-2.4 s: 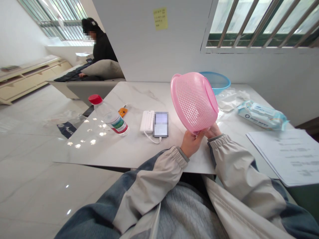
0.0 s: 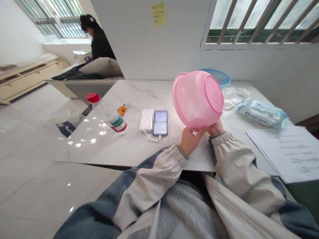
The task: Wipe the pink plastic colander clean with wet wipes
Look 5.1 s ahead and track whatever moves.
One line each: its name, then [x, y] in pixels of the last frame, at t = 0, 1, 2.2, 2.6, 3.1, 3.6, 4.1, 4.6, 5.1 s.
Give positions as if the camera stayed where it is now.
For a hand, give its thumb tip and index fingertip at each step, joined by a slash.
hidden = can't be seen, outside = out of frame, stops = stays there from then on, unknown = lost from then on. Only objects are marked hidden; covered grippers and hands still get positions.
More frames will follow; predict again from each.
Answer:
pink plastic colander: [198, 100] [206, 100] [207, 98] [201, 102] [196, 103] [197, 105] stops
left hand: [207, 126]/[204, 129] [202, 124]/[201, 123] [195, 120]/[194, 118] [187, 116]/[190, 123] [181, 118]/[185, 122] [182, 118]/[186, 122] [184, 120]/[187, 123] [187, 117]/[189, 122] [194, 119]/[195, 123]

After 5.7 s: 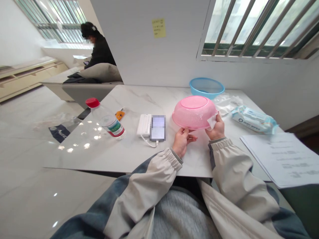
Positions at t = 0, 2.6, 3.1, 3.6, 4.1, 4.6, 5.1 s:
white wet wipe: [212, 121] [208, 122] [208, 122] [209, 123] [214, 122] [222, 122] [221, 120]
right hand: [217, 112]/[213, 108] [214, 111]/[213, 108] [214, 111]/[212, 108] [214, 113]/[212, 109] [219, 112]/[216, 108] [221, 112]/[219, 106] [221, 111]/[216, 107]

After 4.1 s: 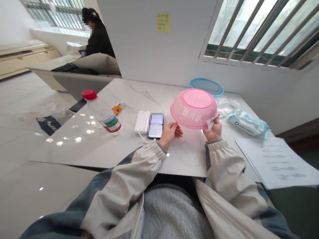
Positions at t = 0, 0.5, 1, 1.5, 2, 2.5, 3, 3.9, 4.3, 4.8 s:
white wet wipe: [210, 123] [218, 124] [217, 122] [213, 123] [213, 124] stops
left hand: [179, 120]/[179, 127] [183, 122]/[181, 127] [191, 130]/[188, 136] [187, 128]/[184, 131] [188, 128]/[185, 130] [182, 132]/[179, 128] [184, 134]/[184, 130] [182, 132]/[181, 128] [187, 134]/[185, 124] [189, 129]/[185, 125]

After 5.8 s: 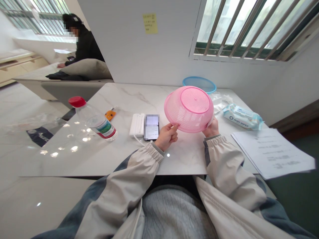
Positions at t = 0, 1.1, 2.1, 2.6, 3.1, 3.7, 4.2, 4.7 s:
left hand: [181, 125]/[178, 127] [189, 133]/[179, 138] [184, 127]/[179, 128] [184, 127]/[179, 128] [187, 132]/[180, 129] [180, 134]/[180, 129] stops

